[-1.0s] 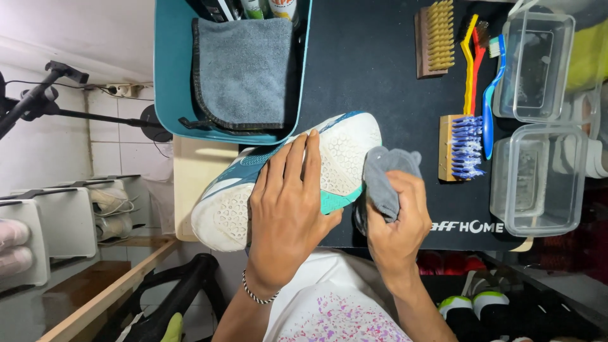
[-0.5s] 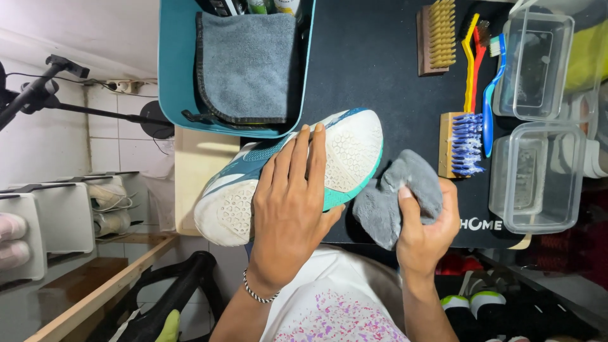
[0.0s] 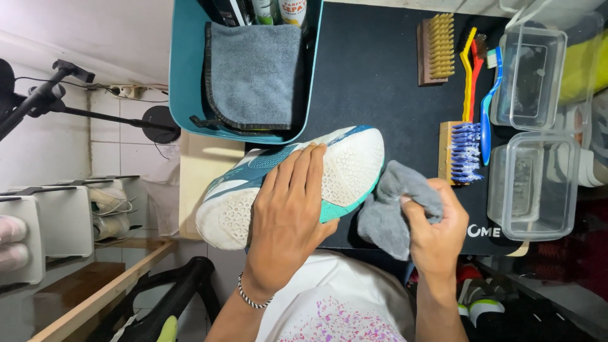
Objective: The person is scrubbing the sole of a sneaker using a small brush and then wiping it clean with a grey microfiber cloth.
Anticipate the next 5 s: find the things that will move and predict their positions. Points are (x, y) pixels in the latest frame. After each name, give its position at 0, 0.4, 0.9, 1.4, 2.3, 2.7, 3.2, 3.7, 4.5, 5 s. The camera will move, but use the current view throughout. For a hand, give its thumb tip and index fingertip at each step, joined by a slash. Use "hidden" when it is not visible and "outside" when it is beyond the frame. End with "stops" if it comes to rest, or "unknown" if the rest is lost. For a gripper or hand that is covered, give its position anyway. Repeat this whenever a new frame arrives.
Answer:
grey microfiber cloth: (396, 206) (362, 161) (388, 157) (404, 209) (399, 188) (407, 196) (399, 185) (400, 194) (426, 47) (373, 51)
left hand: (335, 214)/(321, 148) (326, 224)/(327, 177) (334, 229)/(318, 166) (333, 232)/(314, 157) (322, 232)/(309, 166) (319, 228)/(307, 153) (304, 227)/(310, 151) (311, 231)/(307, 150) (297, 227)/(273, 172) (285, 220)/(281, 172)
right hand: (409, 197)/(411, 197) (349, 181)/(334, 164) (393, 176)/(378, 146) (402, 221)/(398, 194) (379, 231)/(372, 191) (407, 203)/(402, 188) (392, 214)/(355, 197) (394, 219)/(383, 175) (429, 35)/outside (462, 111)/(499, 75)

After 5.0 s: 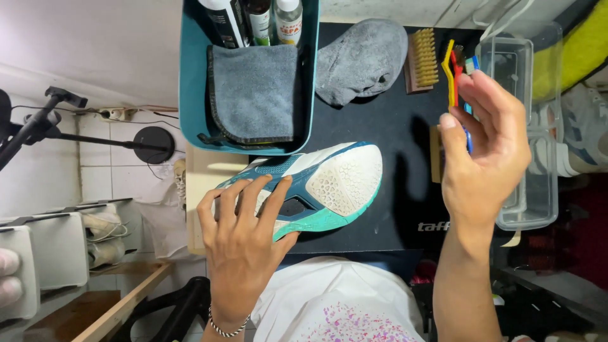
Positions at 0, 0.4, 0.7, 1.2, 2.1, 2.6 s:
white and teal sneaker: (296, 192) (317, 188) (317, 188) (324, 186) (331, 190) (330, 188)
wooden brush with blue bristles: (442, 153) (442, 153) (453, 150) (594, 181) (563, 178) hidden
left hand: (291, 227)/(286, 180) (314, 228)/(310, 179) (316, 231)/(311, 179) (319, 225)/(316, 182) (334, 231)/(332, 177) (332, 223)/(334, 170)
right hand: (448, 112)/(477, 79) (437, 185)/(487, 151) (444, 174)/(497, 142) (607, 177)/outside (552, 175)/(582, 159) unknown

